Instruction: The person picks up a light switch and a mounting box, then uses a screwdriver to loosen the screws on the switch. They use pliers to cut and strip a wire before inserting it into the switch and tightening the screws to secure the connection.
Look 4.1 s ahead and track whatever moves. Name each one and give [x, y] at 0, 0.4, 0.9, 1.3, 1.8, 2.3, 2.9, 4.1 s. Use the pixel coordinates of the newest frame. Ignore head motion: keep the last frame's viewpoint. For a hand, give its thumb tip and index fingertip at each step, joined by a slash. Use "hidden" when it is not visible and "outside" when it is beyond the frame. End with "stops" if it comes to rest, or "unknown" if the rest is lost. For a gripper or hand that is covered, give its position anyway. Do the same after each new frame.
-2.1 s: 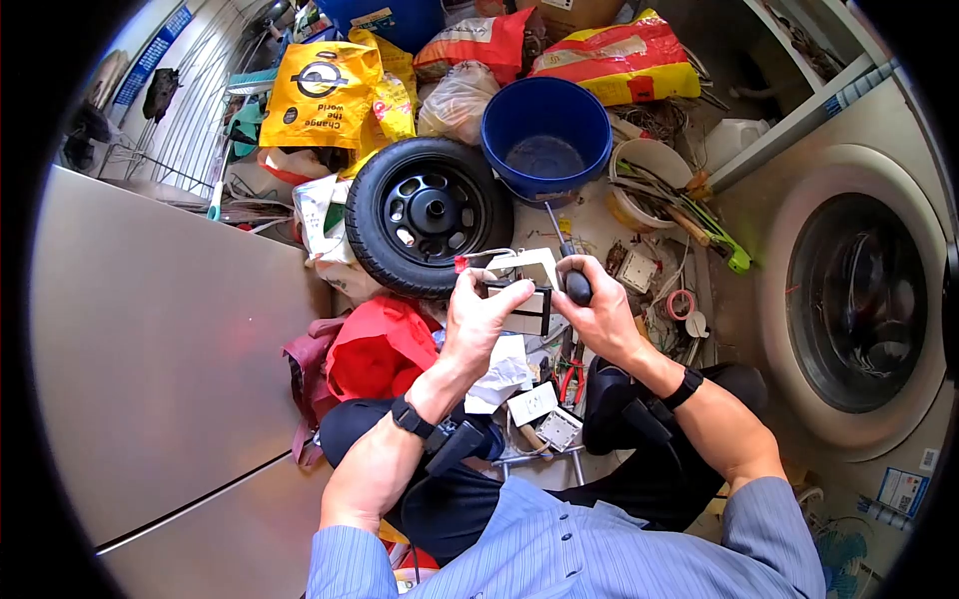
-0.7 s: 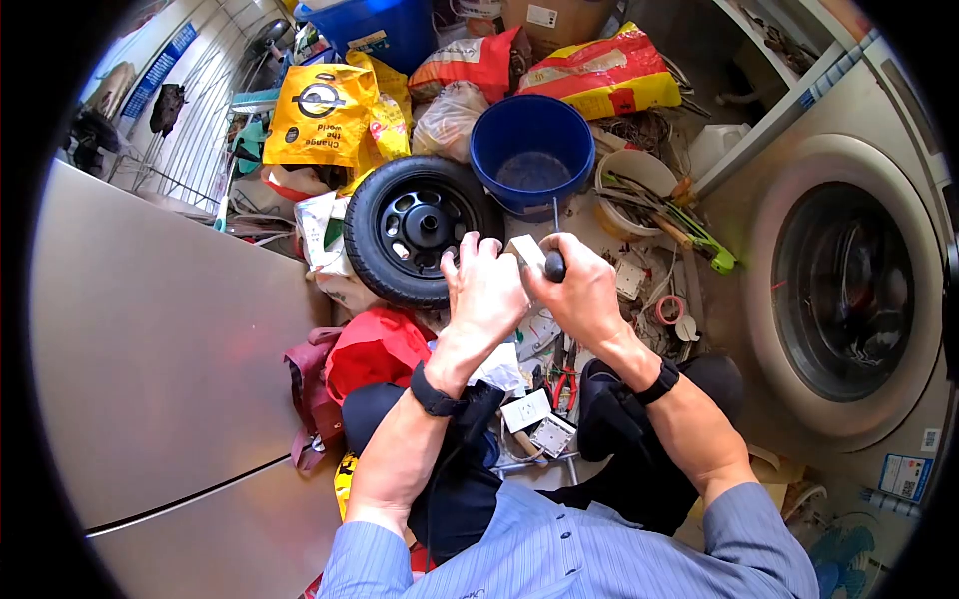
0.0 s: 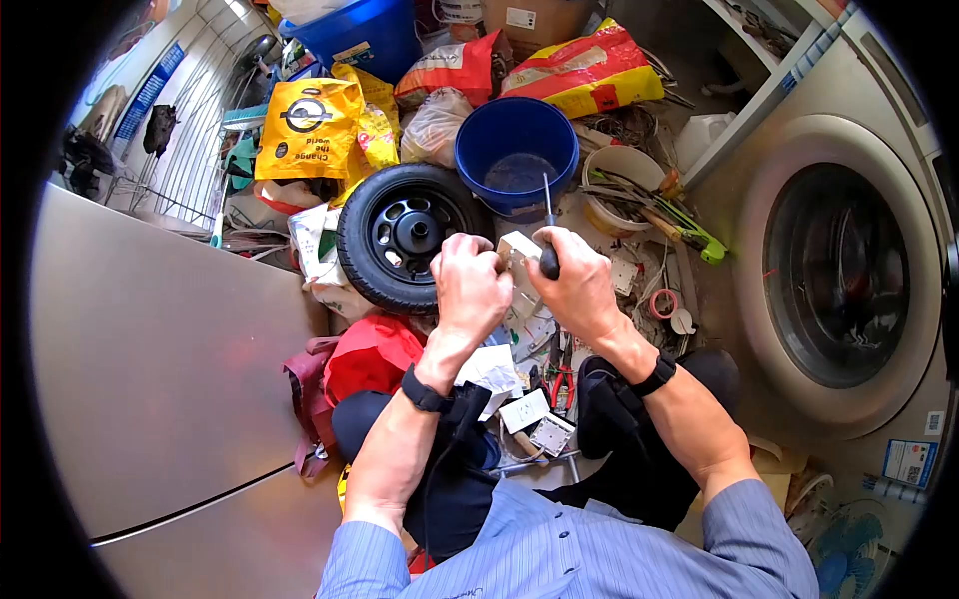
white plastic mounting box: [520, 264] [514, 254] [533, 263] [536, 273] [539, 237] [508, 229] [526, 228] [476, 268]
black double light switch with white rockers and cord: hidden hidden [491, 292] [486, 315] [506, 268] [508, 275] [549, 266] [508, 306]
black-handled screwdriver: [548, 232] [537, 236] [561, 212] [560, 209] [574, 189] [552, 181] [526, 186] [507, 244]
white plug with red tape: hidden hidden hidden hidden [486, 249] [434, 252] [455, 291] [390, 313]
left hand: [507, 269]/[498, 262] [507, 265]/[504, 256] [516, 283]/[513, 273] [494, 282]/[496, 273] [563, 334]/[567, 298] [493, 292]/[477, 264] [500, 311]/[486, 285] [462, 273]/[474, 252]
right hand: [531, 255]/[542, 230] [520, 263]/[532, 236] [543, 238]/[557, 212] [543, 238]/[556, 205] [554, 230]/[570, 200] [536, 227]/[552, 203] [560, 203]/[560, 190] [507, 252]/[510, 237]

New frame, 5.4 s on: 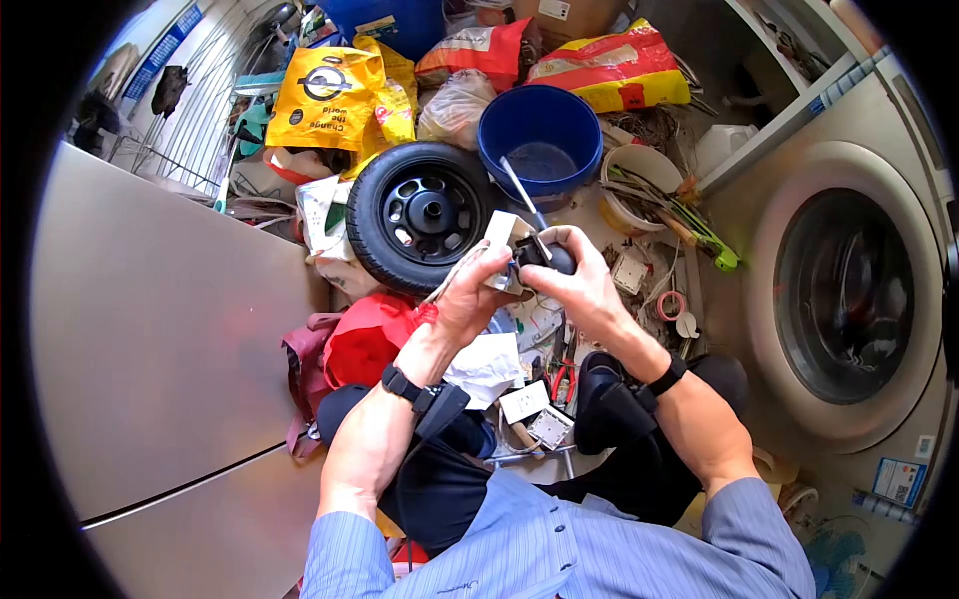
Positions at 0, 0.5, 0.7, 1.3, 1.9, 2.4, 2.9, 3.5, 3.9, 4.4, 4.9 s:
white plastic mounting box: [506, 246] [525, 251] [521, 256] [540, 319] [533, 329] [513, 359] [471, 321] [472, 300] [474, 290] [479, 314] [520, 332]
black double light switch with white rockers and cord: [529, 258] [552, 263] [544, 268] [508, 346] [520, 356] [532, 364] [497, 320] hidden hidden hidden hidden
black-handled screwdriver: [539, 222] [561, 232] [556, 247] [552, 220] [539, 226] [549, 208] [557, 325] [537, 359] stops
red-handled needle-nose pliers: [566, 370] [566, 370] [566, 370] [566, 370] [566, 370] [566, 370] [566, 370] [566, 370] [562, 361] [570, 325] [567, 320]
white plug with red tape: [421, 313] [438, 306] [435, 300] [469, 263] [534, 241] [554, 235] [486, 212] [479, 213] [477, 213] [503, 229] [538, 239]
left hand: [499, 245]/[521, 234] [527, 253]/[530, 228] [515, 244]/[533, 239] [538, 313]/[543, 305] [529, 318]/[552, 307] [538, 280]/[543, 292] [474, 225]/[485, 238] [459, 231]/[473, 234] [464, 231]/[474, 230] [495, 243]/[501, 255] [541, 264]/[543, 257]
right hand: [525, 268]/[542, 237] [556, 270]/[569, 243] [539, 281]/[556, 261] [547, 260]/[544, 256] [550, 260]/[545, 263] [542, 252]/[549, 255] [548, 334]/[554, 333] [573, 339]/[579, 341] [565, 347]/[577, 346] [578, 300]/[569, 294] [556, 292]/[550, 288]

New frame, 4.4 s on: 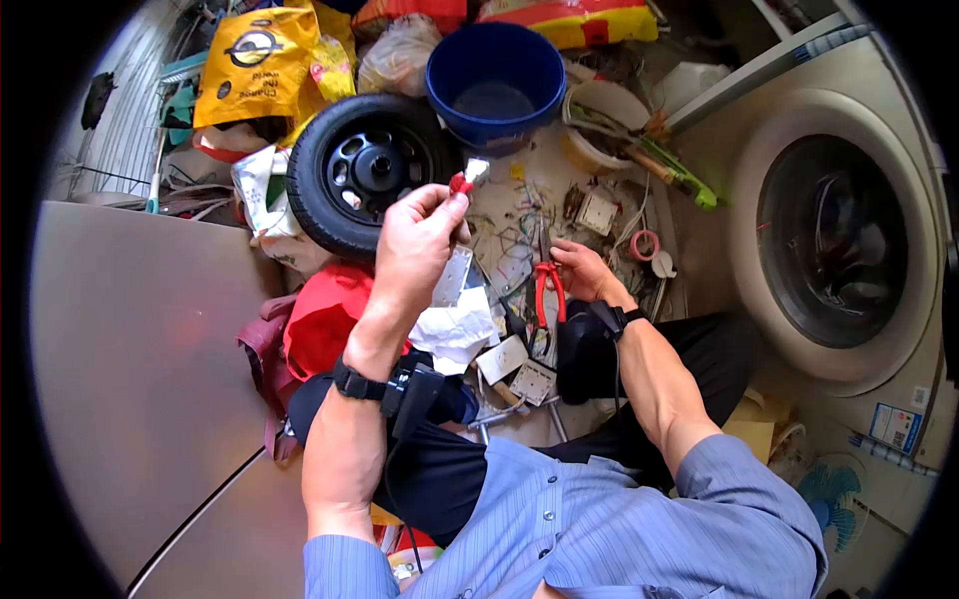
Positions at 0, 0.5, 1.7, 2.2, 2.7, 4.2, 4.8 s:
white plastic mounting box: [451, 277] [502, 294] [472, 262] [467, 263] [450, 266] hidden [473, 291]
red-handled needle-nose pliers: [547, 274] [565, 283] [554, 231] [555, 231] [529, 242] [539, 245] [554, 255]
white plug with red tape: [470, 174] [514, 182] [485, 156] [481, 162] [474, 164] [517, 208] hidden
left hand: [462, 192]/[471, 205] [522, 212]/[522, 203] [468, 175]/[474, 174] [460, 178]/[463, 171] [461, 188]/[457, 175] [509, 234]/[518, 232] [503, 211]/[505, 213]
right hand: [551, 246]/[540, 241] [541, 243]/[532, 238] [548, 257]/[552, 263] [548, 242]/[522, 245] [527, 266]/[529, 271] [524, 257]/[533, 257] [545, 269]/[553, 281]

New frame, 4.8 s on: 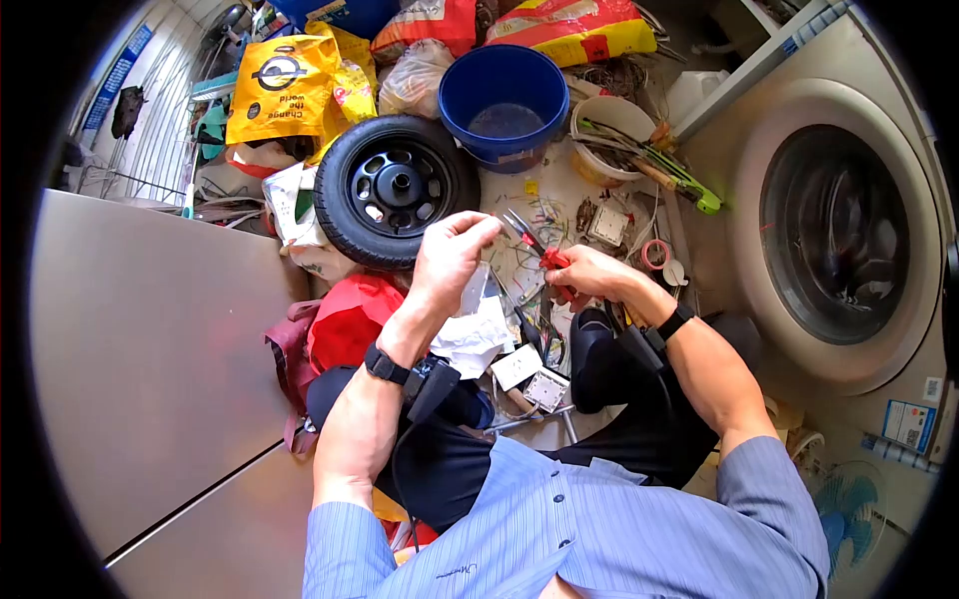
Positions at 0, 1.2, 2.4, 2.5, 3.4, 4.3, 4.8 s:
white plastic mounting box: [474, 289] [492, 282] [501, 233] [503, 223] [492, 241] [511, 251] [506, 218]
black double light switch with white rockers and cord: hidden [493, 305] [485, 266] [491, 263] [516, 251] [541, 251] [547, 226]
red-handled needle-nose pliers: [550, 258] [515, 242] [572, 285] [572, 289] hidden hidden [570, 284]
left hand: [498, 218]/[503, 219] [475, 178]/[491, 178] [479, 215]/[506, 196] [476, 211]/[501, 189] [478, 188]/[517, 173] [491, 188]/[536, 191] [535, 246]/[521, 180]
right hand: [547, 273]/[555, 285] [515, 255]/[521, 249] [569, 294]/[576, 295] [566, 298]/[572, 295] [501, 272]/[503, 191] [543, 264]/[529, 214] [546, 265]/[522, 237]

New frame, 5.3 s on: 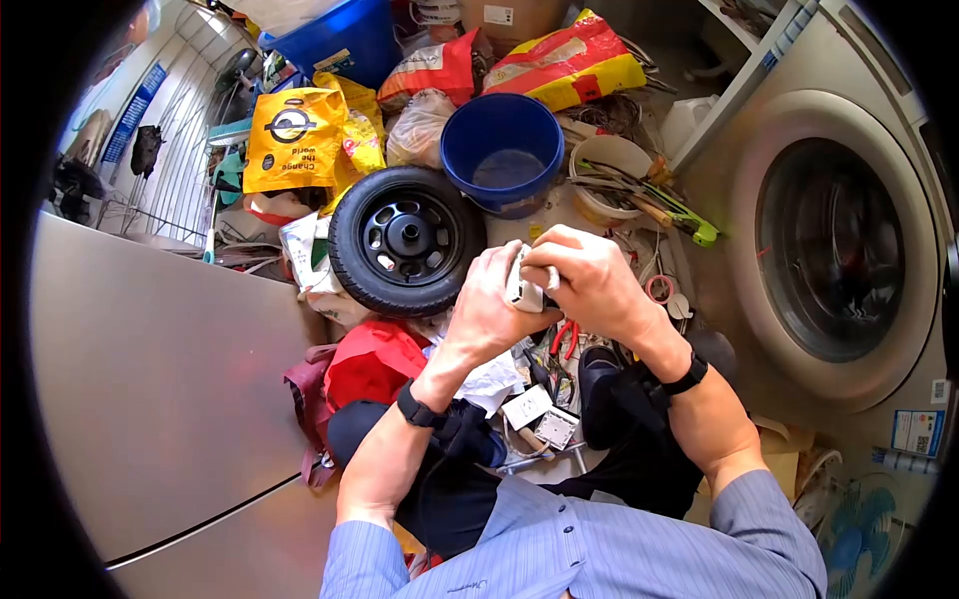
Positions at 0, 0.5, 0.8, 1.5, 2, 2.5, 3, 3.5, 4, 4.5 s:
white plastic mounting box: [523, 283] [514, 284] [513, 283] [530, 294] [512, 304] [499, 307] [518, 308] [530, 328] [542, 336] [544, 337]
black double light switch with white rockers and cord: hidden hidden hidden hidden [527, 342] [519, 310] [541, 269] [538, 263] [546, 258] [548, 265]
left hand: [550, 312]/[522, 244] [538, 311]/[492, 233] [535, 309]/[490, 233] [542, 317]/[523, 247] [500, 275]/[542, 295] [481, 257]/[515, 244] [482, 243]/[540, 262] [489, 260]/[557, 285] [499, 272]/[565, 297] [506, 279]/[568, 298]
right hand: [529, 275]/[526, 256] [544, 269]/[544, 261] [533, 279]/[532, 269] [532, 289]/[535, 279] [539, 282]/[537, 269] [504, 349]/[501, 253] [526, 282]/[531, 233] [523, 271]/[534, 219] [537, 279]/[534, 259] [539, 283]/[534, 263]

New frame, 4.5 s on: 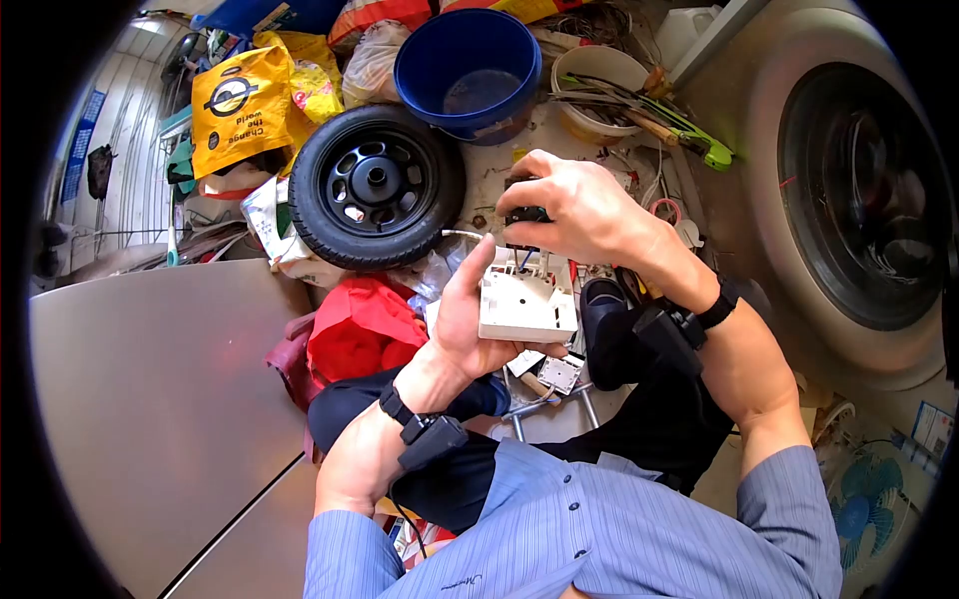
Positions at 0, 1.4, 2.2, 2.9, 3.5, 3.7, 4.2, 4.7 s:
white plastic mounting box: [527, 298] [517, 301] [492, 296] [487, 277] [387, 260] [420, 266] [401, 254] [334, 293]
black double light switch with white rockers and cord: [526, 205] [526, 214] [508, 234] [520, 238] [599, 223] [614, 220] [574, 245] [524, 257]
left hand: [473, 229]/[555, 245] [471, 242]/[542, 255] [472, 244]/[511, 241] [536, 283]/[500, 225] [364, 239]/[377, 208] [392, 266]/[426, 196] [359, 248]/[402, 180] [296, 328]/[328, 179]
right hand: [516, 230]/[507, 205] [538, 242]/[517, 237] [518, 262]/[518, 245] [530, 271]/[524, 251] [602, 247]/[601, 238] [606, 249]/[599, 236] [561, 262]/[558, 245] [513, 276]/[514, 259]

